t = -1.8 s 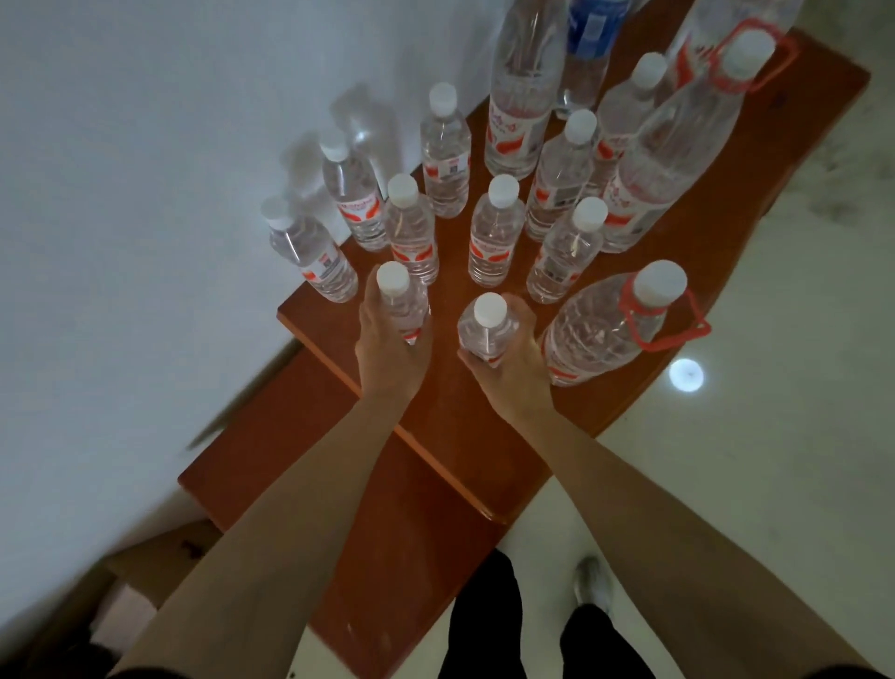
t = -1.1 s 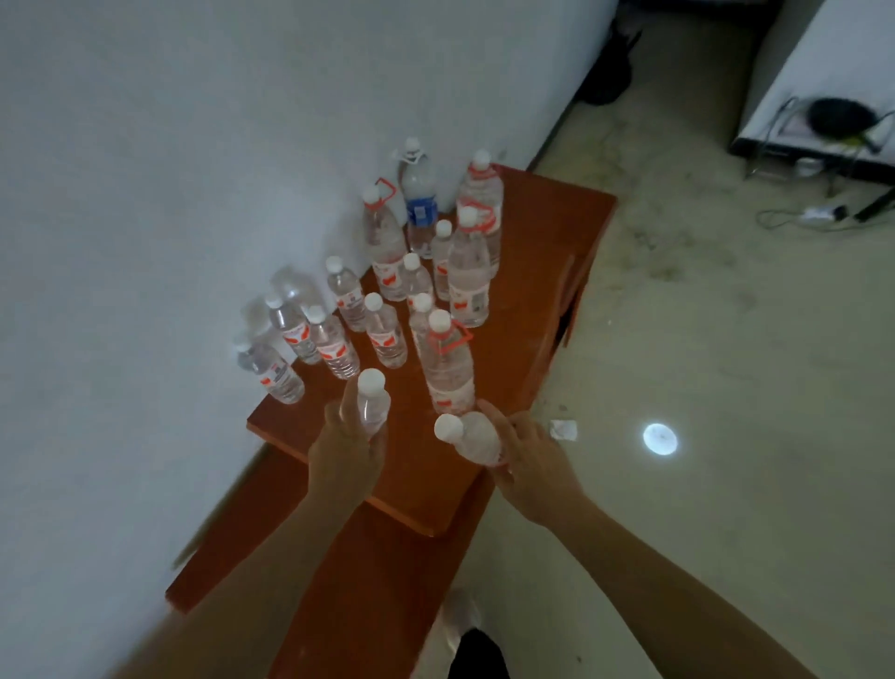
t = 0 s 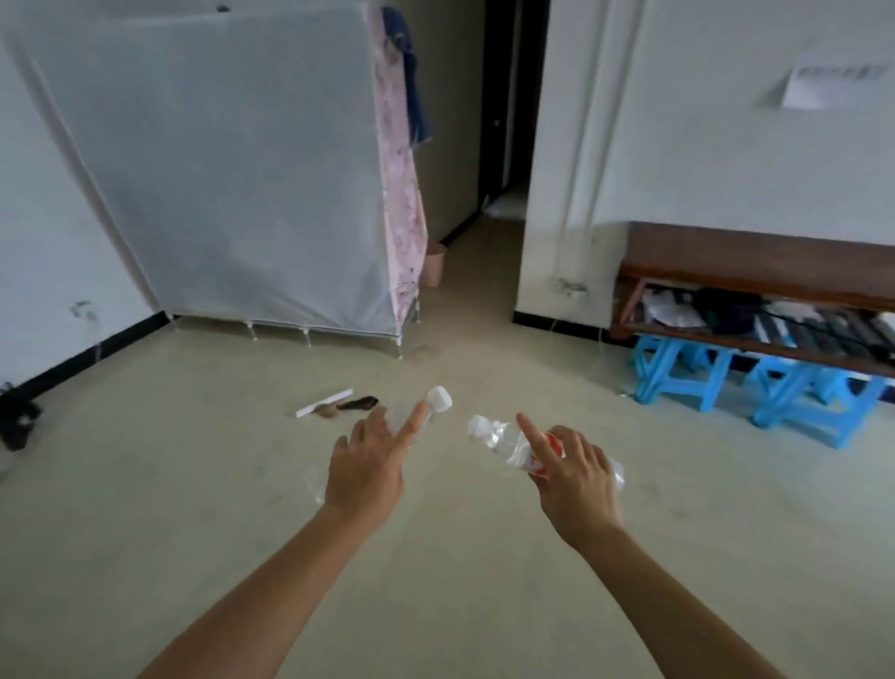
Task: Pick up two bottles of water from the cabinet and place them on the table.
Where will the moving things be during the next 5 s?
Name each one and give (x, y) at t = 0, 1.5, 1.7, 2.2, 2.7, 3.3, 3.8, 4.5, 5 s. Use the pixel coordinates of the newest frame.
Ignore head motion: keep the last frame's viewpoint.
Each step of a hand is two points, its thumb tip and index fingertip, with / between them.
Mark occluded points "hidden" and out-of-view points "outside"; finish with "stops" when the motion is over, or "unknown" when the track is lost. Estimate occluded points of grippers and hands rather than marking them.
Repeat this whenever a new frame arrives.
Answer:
small water bottle with red label: (385, 437) (780, 218) (789, 218) (773, 204) (741, 200) (712, 189) (711, 195) (749, 169) hidden
small water bottle with red label: (538, 451) (874, 247) (863, 246) (822, 216) (776, 206) (744, 202) (744, 205) (778, 174) hidden
left hand: (394, 478)/(425, 412) (778, 237)/(800, 209) (784, 236)/(804, 209) (764, 222)/(770, 202) (743, 209)/(734, 197) (710, 199)/(701, 187) (711, 203)/(698, 194) (709, 193)/(695, 188) (714, 241)/(692, 239)
right hand: (533, 487)/(526, 417) (868, 267)/(869, 230) (856, 264)/(858, 231) (815, 228)/(822, 205) (768, 211)/(785, 201) (737, 207)/(750, 197) (738, 209)/(753, 200) (737, 188)/(732, 179) (708, 220)/(682, 215)

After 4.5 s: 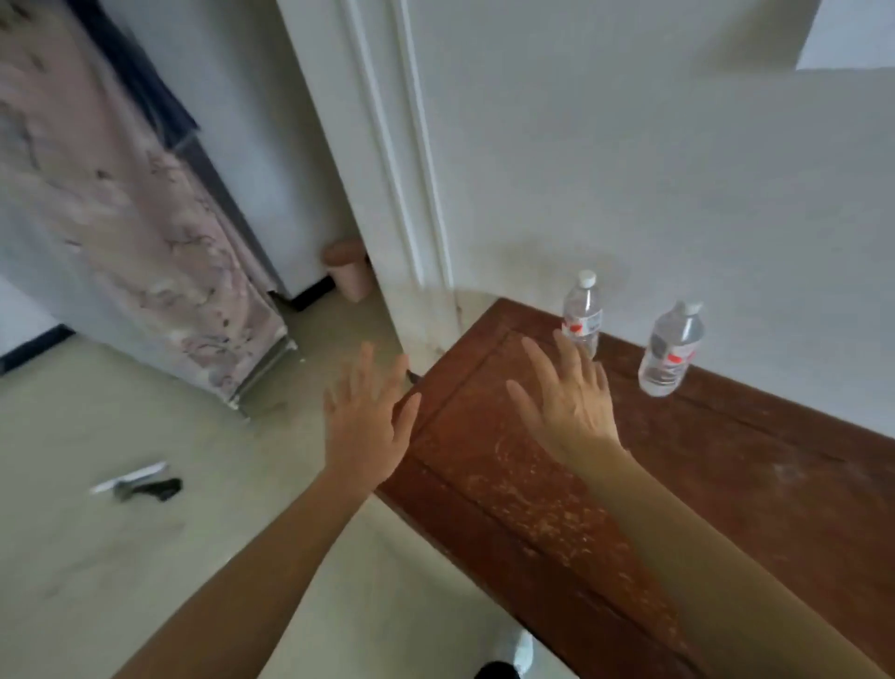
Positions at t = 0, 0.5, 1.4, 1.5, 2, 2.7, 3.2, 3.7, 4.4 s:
left hand: (413, 397)/(401, 362) outside unknown
right hand: (514, 382)/(530, 339) outside unknown

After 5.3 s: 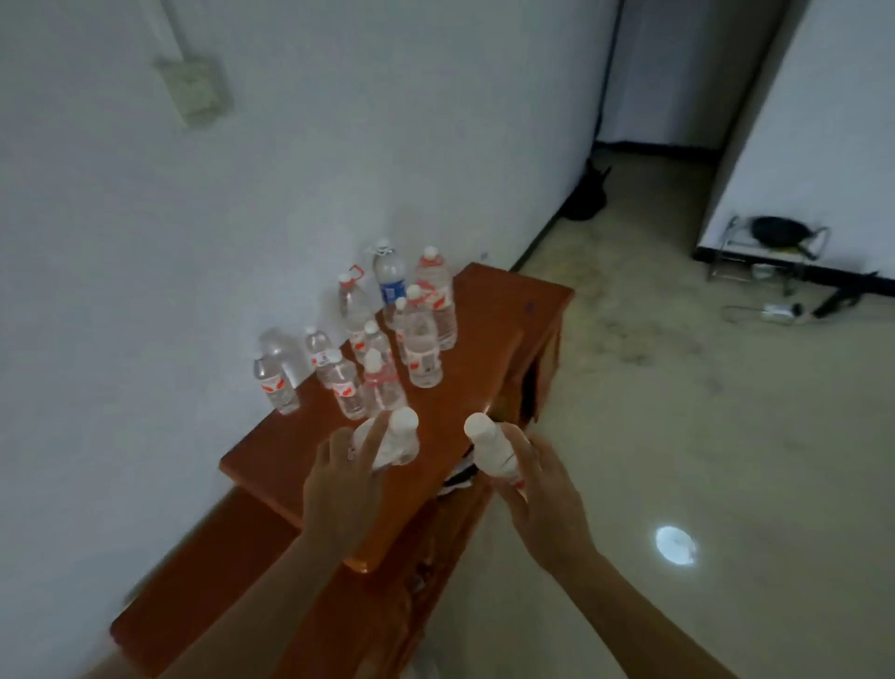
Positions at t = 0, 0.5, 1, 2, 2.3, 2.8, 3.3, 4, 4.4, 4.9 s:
small water bottle with red label: (385, 438) outside hidden hidden hidden hidden hidden hidden hidden hidden
small water bottle with red label: (496, 451) outside hidden hidden hidden hidden hidden hidden hidden hidden
left hand: (386, 480)/(385, 416) outside unknown
right hand: (495, 483)/(506, 427) outside unknown

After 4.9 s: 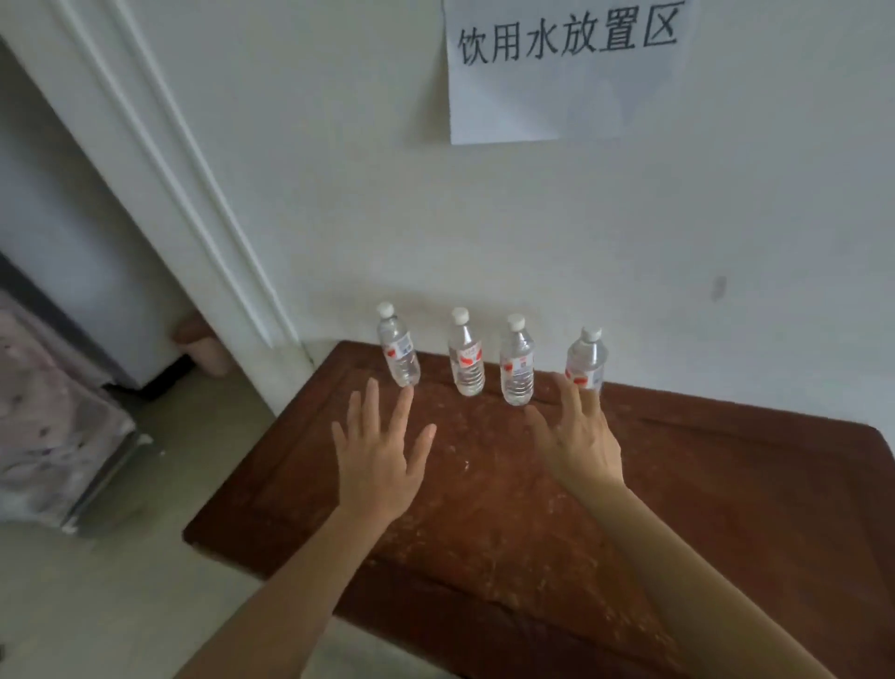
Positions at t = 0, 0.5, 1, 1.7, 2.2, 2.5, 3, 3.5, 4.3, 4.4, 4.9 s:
left hand: (428, 425)/(405, 389) outside unknown
right hand: (529, 407)/(554, 374) outside unknown

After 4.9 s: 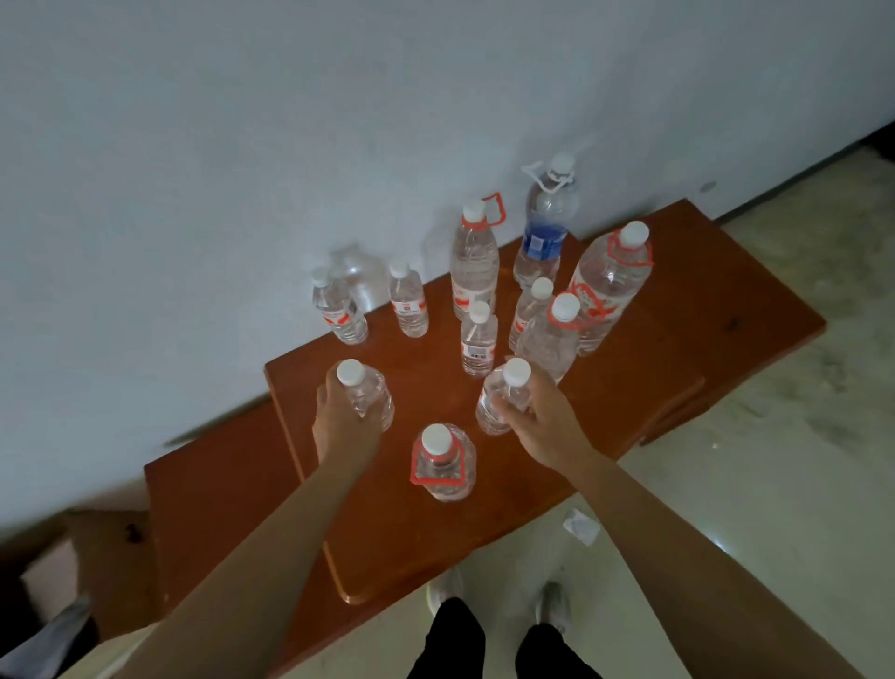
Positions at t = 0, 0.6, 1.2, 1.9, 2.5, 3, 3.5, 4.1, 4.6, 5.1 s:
small water bottle with red label: (365, 393) (418, 368) outside hidden hidden hidden hidden hidden hidden hidden
small water bottle with red label: (505, 396) (671, 413) outside hidden hidden hidden hidden hidden hidden hidden
left hand: (384, 395)/(344, 367) (454, 392)/(389, 313) outside unknown
right hand: (492, 390)/(502, 363) (660, 433)/(701, 367) unknown

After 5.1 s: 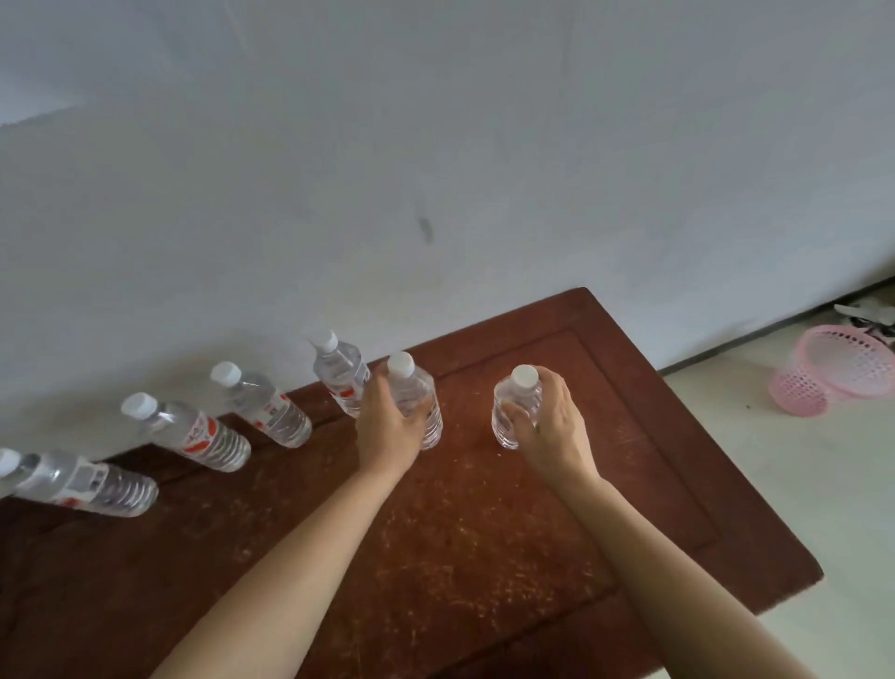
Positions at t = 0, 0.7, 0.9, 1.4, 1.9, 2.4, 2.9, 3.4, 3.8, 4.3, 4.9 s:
small water bottle with red label: (414, 400) (416, 356) (417, 357) (417, 357) hidden hidden hidden hidden hidden hidden hidden
small water bottle with red label: (516, 406) (491, 356) (491, 357) (491, 357) hidden hidden hidden hidden hidden hidden hidden
left hand: (437, 394)/(398, 368) (428, 357)/(397, 328) (420, 369)/(386, 339) outside unknown
right hand: (509, 398)/(528, 371) (480, 345)/(501, 317) (489, 371)/(517, 328) outside/(331, 629) unknown

